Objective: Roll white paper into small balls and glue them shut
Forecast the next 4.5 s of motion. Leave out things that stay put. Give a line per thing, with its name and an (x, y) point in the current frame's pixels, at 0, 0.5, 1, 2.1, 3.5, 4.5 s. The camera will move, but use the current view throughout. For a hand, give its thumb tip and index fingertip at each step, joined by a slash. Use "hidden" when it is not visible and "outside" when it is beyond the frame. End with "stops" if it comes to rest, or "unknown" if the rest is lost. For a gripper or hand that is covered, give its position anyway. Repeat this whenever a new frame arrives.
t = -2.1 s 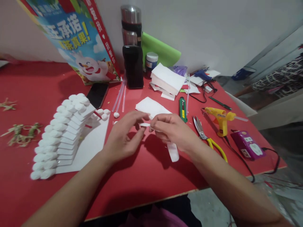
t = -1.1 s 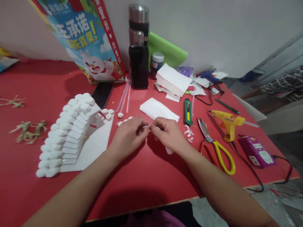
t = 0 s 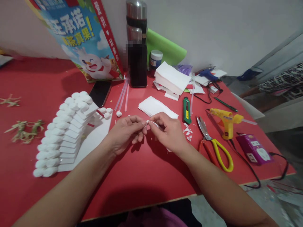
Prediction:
white tissue paper piece: (151, 124) (157, 148) (155, 147) (158, 142) (162, 141) (160, 138)
left hand: (152, 122)/(144, 128) (145, 123)/(145, 126) (146, 124)/(148, 128) (146, 122)/(146, 123) (148, 123)/(150, 125) (148, 122)/(149, 126)

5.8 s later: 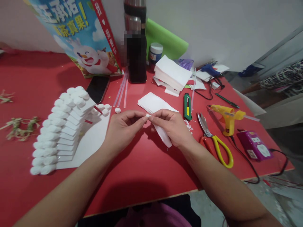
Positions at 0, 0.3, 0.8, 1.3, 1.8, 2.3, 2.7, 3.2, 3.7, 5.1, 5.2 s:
white tissue paper piece: (160, 131) (156, 130) (158, 129) (157, 128) (160, 130) (160, 133) (158, 130) (148, 118) (149, 118) (152, 122) (150, 120)
right hand: (147, 117)/(151, 120) (149, 118)/(150, 122) (151, 117)/(151, 119) (149, 121)/(152, 122) (154, 113)/(153, 119) (151, 117)/(143, 119) (146, 121)/(148, 117) (149, 122)/(149, 126) (150, 119)/(153, 124) stops

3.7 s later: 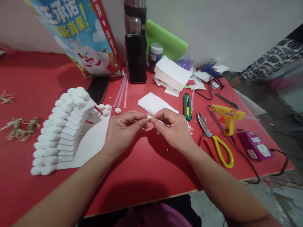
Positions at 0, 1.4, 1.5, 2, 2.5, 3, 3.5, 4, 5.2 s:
white tissue paper piece: (150, 118) (152, 122) (151, 121) (158, 129) (155, 125) (154, 124) (153, 127) (155, 123) (154, 120)
left hand: (151, 120)/(149, 119) (151, 122)/(152, 122) (152, 122)/(152, 122) (147, 119)/(147, 118) (150, 120)/(148, 119) (151, 121)/(146, 120) (155, 130)/(148, 124) (151, 121)/(155, 119) (151, 120)/(151, 118)
right hand: (151, 120)/(153, 124) (151, 120)/(152, 123) (152, 121)/(152, 124) (157, 109)/(146, 119) (148, 123)/(145, 121) (152, 123)/(150, 128) (151, 126)/(150, 132) (150, 120)/(151, 126) (152, 119)/(151, 123)

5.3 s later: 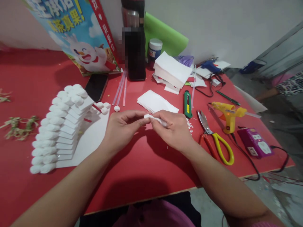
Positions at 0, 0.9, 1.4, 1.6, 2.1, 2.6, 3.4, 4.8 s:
white tissue paper piece: (153, 119) (149, 121) (156, 126) (153, 123) (149, 117) (145, 119) (148, 117) (151, 120)
left hand: (152, 119)/(150, 116) (153, 124)/(148, 122) (150, 122)/(148, 122) (149, 120)/(146, 120) (150, 120)/(145, 119) (153, 124)/(144, 121) (151, 120)/(154, 115) (147, 119)/(148, 114)
right hand: (152, 119)/(150, 123) (151, 122)/(149, 127) (154, 106)/(145, 124) (151, 112)/(150, 126) (149, 119)/(147, 121) (152, 124)/(150, 128) (152, 120)/(150, 125) (154, 109)/(142, 117)

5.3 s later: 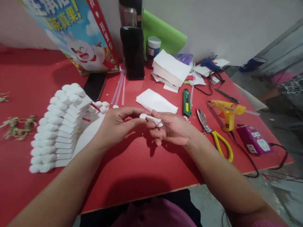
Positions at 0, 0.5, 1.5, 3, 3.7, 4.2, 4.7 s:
white tissue paper piece: (150, 119) (146, 116) (145, 121) (146, 115) stops
left hand: (145, 118)/(148, 116) (147, 119)/(146, 119) (151, 124)/(146, 123) (149, 118)/(149, 115) (151, 119)/(146, 118) (150, 122)/(147, 116) (151, 120)/(144, 118)
right hand: (150, 111)/(146, 119) (144, 117)/(145, 121) (148, 122)/(148, 128) (146, 116)/(150, 121) (151, 120)/(149, 123) (150, 122)/(147, 124) (148, 121)/(148, 121)

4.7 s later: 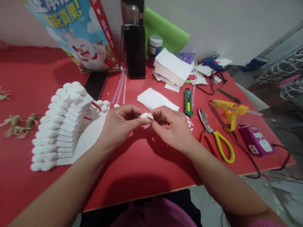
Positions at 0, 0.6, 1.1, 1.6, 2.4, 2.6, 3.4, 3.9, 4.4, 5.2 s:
white tissue paper piece: (147, 116) (147, 118) (145, 118) (148, 114) (148, 117) (151, 119) (138, 107) stops
yellow hot glue gun: (231, 111) (231, 111) (231, 111) (231, 111) (231, 111) (231, 111) (193, 102) (175, 113) stops
left hand: (152, 120)/(146, 118) (153, 123)/(146, 120) (154, 124)/(146, 119) (150, 116)/(149, 114) (148, 118)/(150, 117) (151, 123)/(152, 120) (144, 109)/(140, 108) (143, 109)/(138, 107) (144, 112)/(141, 108) (144, 112)/(141, 108)
right hand: (149, 121)/(149, 121) (148, 119)/(153, 122) (150, 120)/(149, 125) (151, 118)/(150, 119) (225, 130)/(230, 133) unknown

